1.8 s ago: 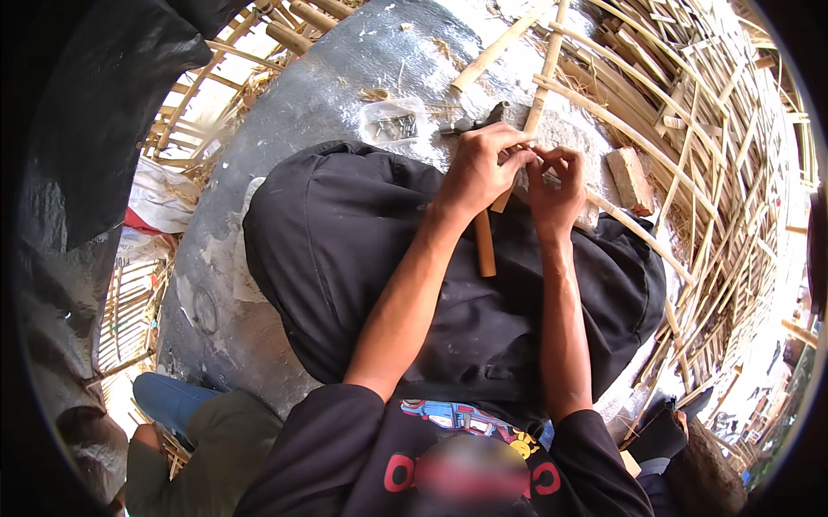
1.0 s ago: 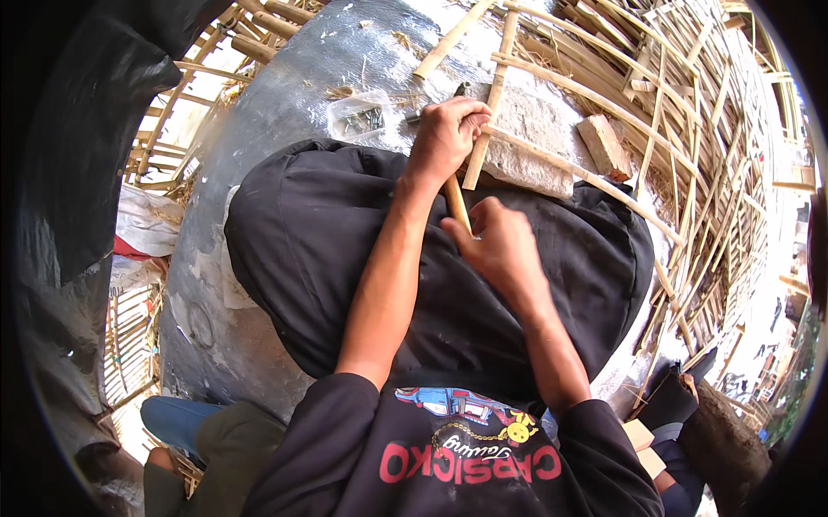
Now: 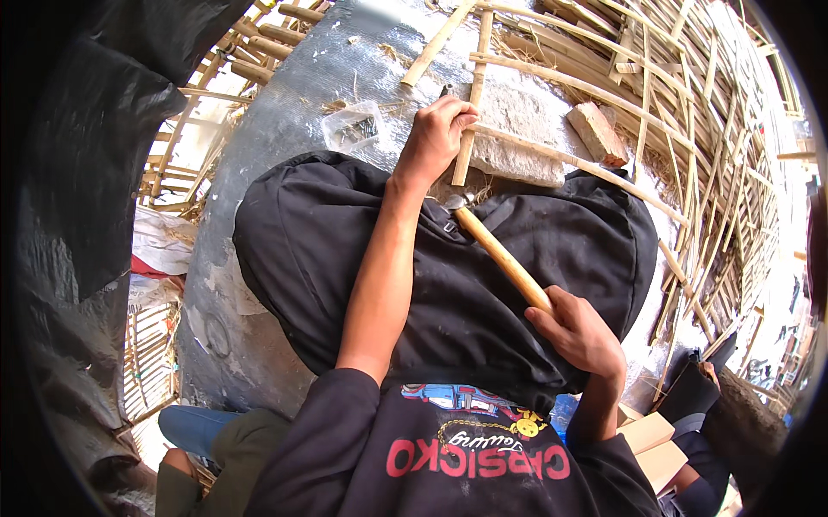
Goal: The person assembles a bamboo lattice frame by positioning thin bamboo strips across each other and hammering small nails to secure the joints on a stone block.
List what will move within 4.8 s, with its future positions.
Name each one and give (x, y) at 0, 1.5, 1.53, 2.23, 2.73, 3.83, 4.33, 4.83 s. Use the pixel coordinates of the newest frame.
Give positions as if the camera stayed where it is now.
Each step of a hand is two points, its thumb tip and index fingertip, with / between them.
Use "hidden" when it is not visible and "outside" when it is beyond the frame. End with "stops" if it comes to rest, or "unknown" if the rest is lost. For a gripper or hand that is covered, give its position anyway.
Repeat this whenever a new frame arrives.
wooden-handled hammer: (499, 255) (577, 143) (588, 142) (630, 155) (631, 155) (536, 159) (510, 171) (523, 170)
bamboo lattice frame: (598, 90) (590, 82) (594, 83) (594, 90) (595, 90) (583, 87) stops
right hand: (530, 312)/(553, 318) (560, 189)/(557, 201) (566, 181)/(561, 189) (600, 170)/(597, 172) (603, 178)/(599, 180) (537, 244)/(557, 204) (526, 245)/(542, 204) (532, 245)/(549, 207)

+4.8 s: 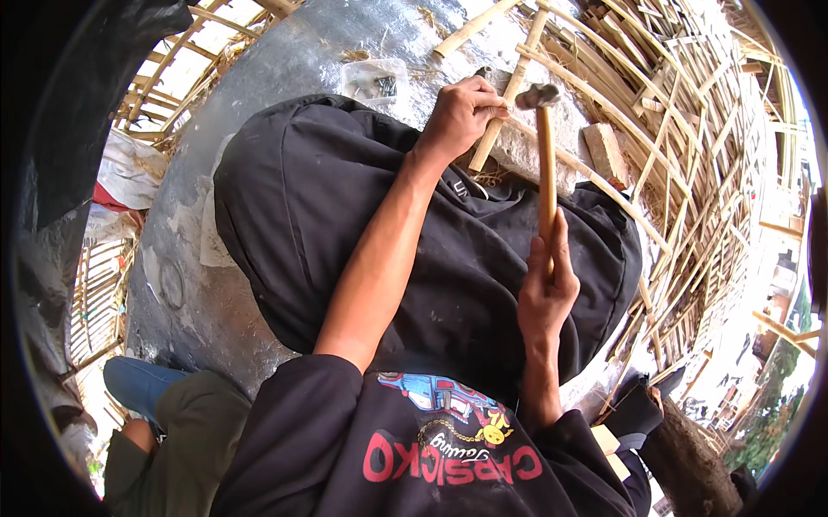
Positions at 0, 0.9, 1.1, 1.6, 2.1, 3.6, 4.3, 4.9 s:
wooden-handled hammer: (547, 171) (549, 170) (550, 175) (583, 163) (581, 166) (597, 168) (576, 169) (539, 171)
right hand: (536, 245)/(560, 212) (535, 240)/(558, 210) (535, 245)/(558, 215) (556, 245)/(582, 217) (552, 247)/(568, 225) (562, 249)/(581, 230) (557, 248)/(574, 225) (540, 243)/(556, 221)

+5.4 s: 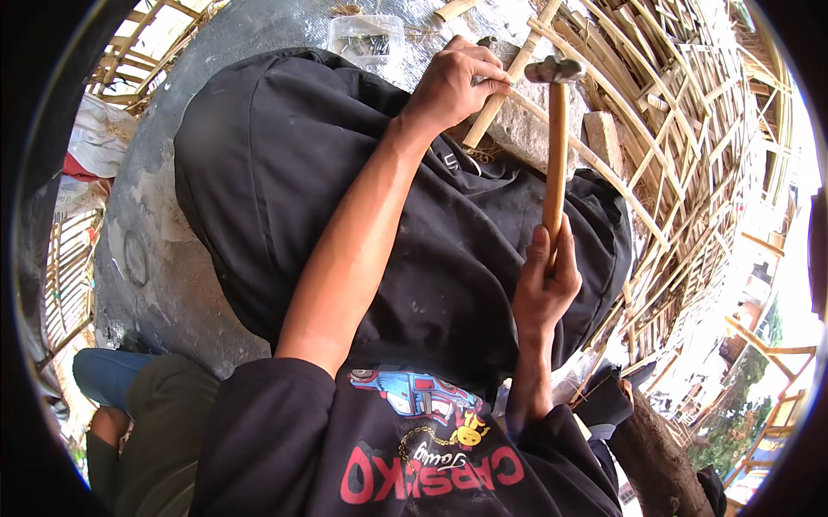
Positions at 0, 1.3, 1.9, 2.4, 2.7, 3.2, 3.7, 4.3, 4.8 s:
wooden-handled hammer: (556, 155) (568, 160) (574, 161) (540, 159) (537, 163) (590, 168) (529, 166) (587, 173) (530, 166)
left hand: (506, 89)/(507, 79) (504, 91)/(508, 81) (506, 94)/(509, 83) (504, 94)/(506, 83) (502, 95)/(507, 83) (505, 93)/(508, 83) (501, 92)/(507, 81) (500, 94)/(508, 84) (497, 147)/(445, 144)
right hand: (538, 231)/(555, 212) (540, 233)/(563, 211) (540, 238)/(564, 215) (527, 231)/(543, 211) (527, 234)/(550, 210) (552, 243)/(574, 223) (516, 228)/(532, 207) (550, 243)/(568, 220) (516, 232)/(528, 211)

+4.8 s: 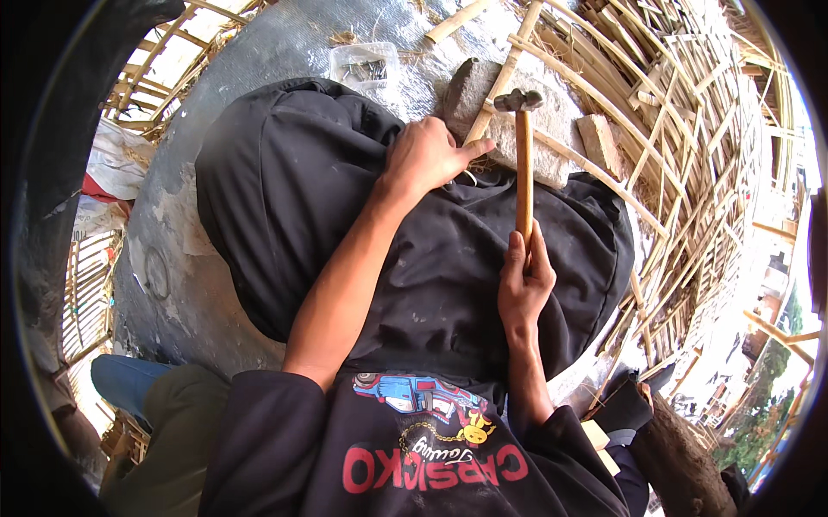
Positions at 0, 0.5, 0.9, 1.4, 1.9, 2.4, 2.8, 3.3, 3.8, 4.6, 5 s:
wooden-handled hammer: (524, 173) (515, 171) (526, 169) (520, 171) (549, 172) (552, 175) (587, 181) (672, 234) (650, 234) (715, 230) (628, 146)
bamboo lattice frame: (612, 102) (605, 97) (607, 97) (612, 98) (625, 104) (625, 110) (622, 105) (620, 71) (615, 74) (640, 8) outside
left hand: (492, 157)/(444, 159) (484, 149)/(459, 169) (490, 151)/(460, 169) (485, 153)/(459, 170) (487, 123)/(478, 139) (484, 100)/(486, 131) (489, 92)/(484, 127) (445, 68)/(439, 106) (442, 67)/(435, 103) outside/(363, 23) (217, 17)/(228, 50)
right hand: (515, 237)/(526, 217) (512, 239)/(530, 213) (522, 239)/(541, 214) (511, 239)/(527, 218) (526, 230)/(531, 214) (529, 228)/(528, 216) (553, 237)/(544, 222) (655, 236)/(634, 235) (628, 219)/(621, 226) (686, 206)/(685, 204) (584, 146)/(578, 143)

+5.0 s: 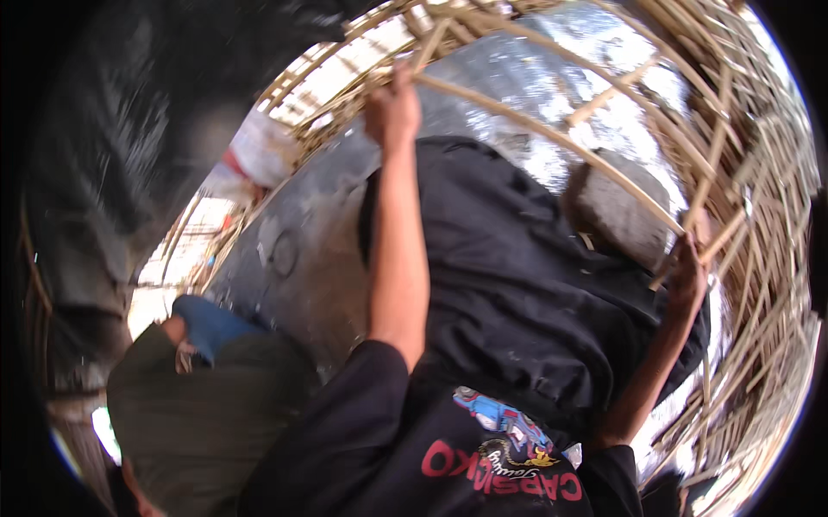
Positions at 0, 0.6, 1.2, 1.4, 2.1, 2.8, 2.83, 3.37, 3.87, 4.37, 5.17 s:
wooden-handled hammer: (721, 238) (702, 205) (690, 216) (690, 217) (691, 218) (689, 218) (689, 218) (688, 216) (686, 218) (686, 218) (678, 214)
bamboo lattice frame: (600, 67) (586, 89) (584, 104) (581, 105) (584, 92) (592, 91) (593, 91) (599, 92) (591, 91) (589, 91) (614, 100)
left hand: (401, 64)/(404, 93) (403, 60)/(388, 88) (403, 89)/(394, 112) (409, 106)/(393, 124) (495, 133)/(494, 128) (478, 139)/(477, 131) (481, 141)/(479, 132) (593, 157)/(594, 155) (649, 226)/(651, 224) (654, 228)/(652, 225) (651, 223)/(652, 215)
right hand: (685, 237)/(681, 233) (664, 225)/(670, 239) (655, 223)/(660, 240) (655, 223)/(660, 241) (653, 231)/(662, 248) (651, 231)/(661, 246) (652, 230)/(661, 247) (652, 228)/(661, 248) (658, 231)/(663, 245) (658, 230)/(664, 246) (643, 222)/(649, 236)

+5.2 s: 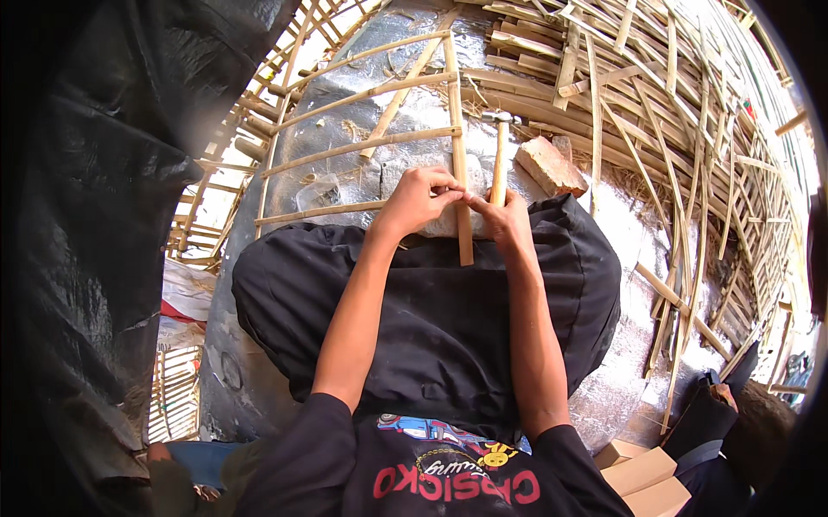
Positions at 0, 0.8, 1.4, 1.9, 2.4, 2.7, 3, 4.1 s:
wooden-handled hammer: (501, 164) (501, 163) (505, 161) (505, 162) (543, 176) (513, 243) (542, 229) (509, 240)
bamboo lattice frame: (366, 119) (358, 122) (354, 123) (348, 127) stops
right hand: (465, 197)/(485, 204) (468, 196)/(487, 203) (481, 195)/(498, 206) (487, 194)/(501, 202) (529, 235)/(527, 234) (519, 305)/(519, 304) (523, 301)/(523, 303) (510, 304)/(519, 304)

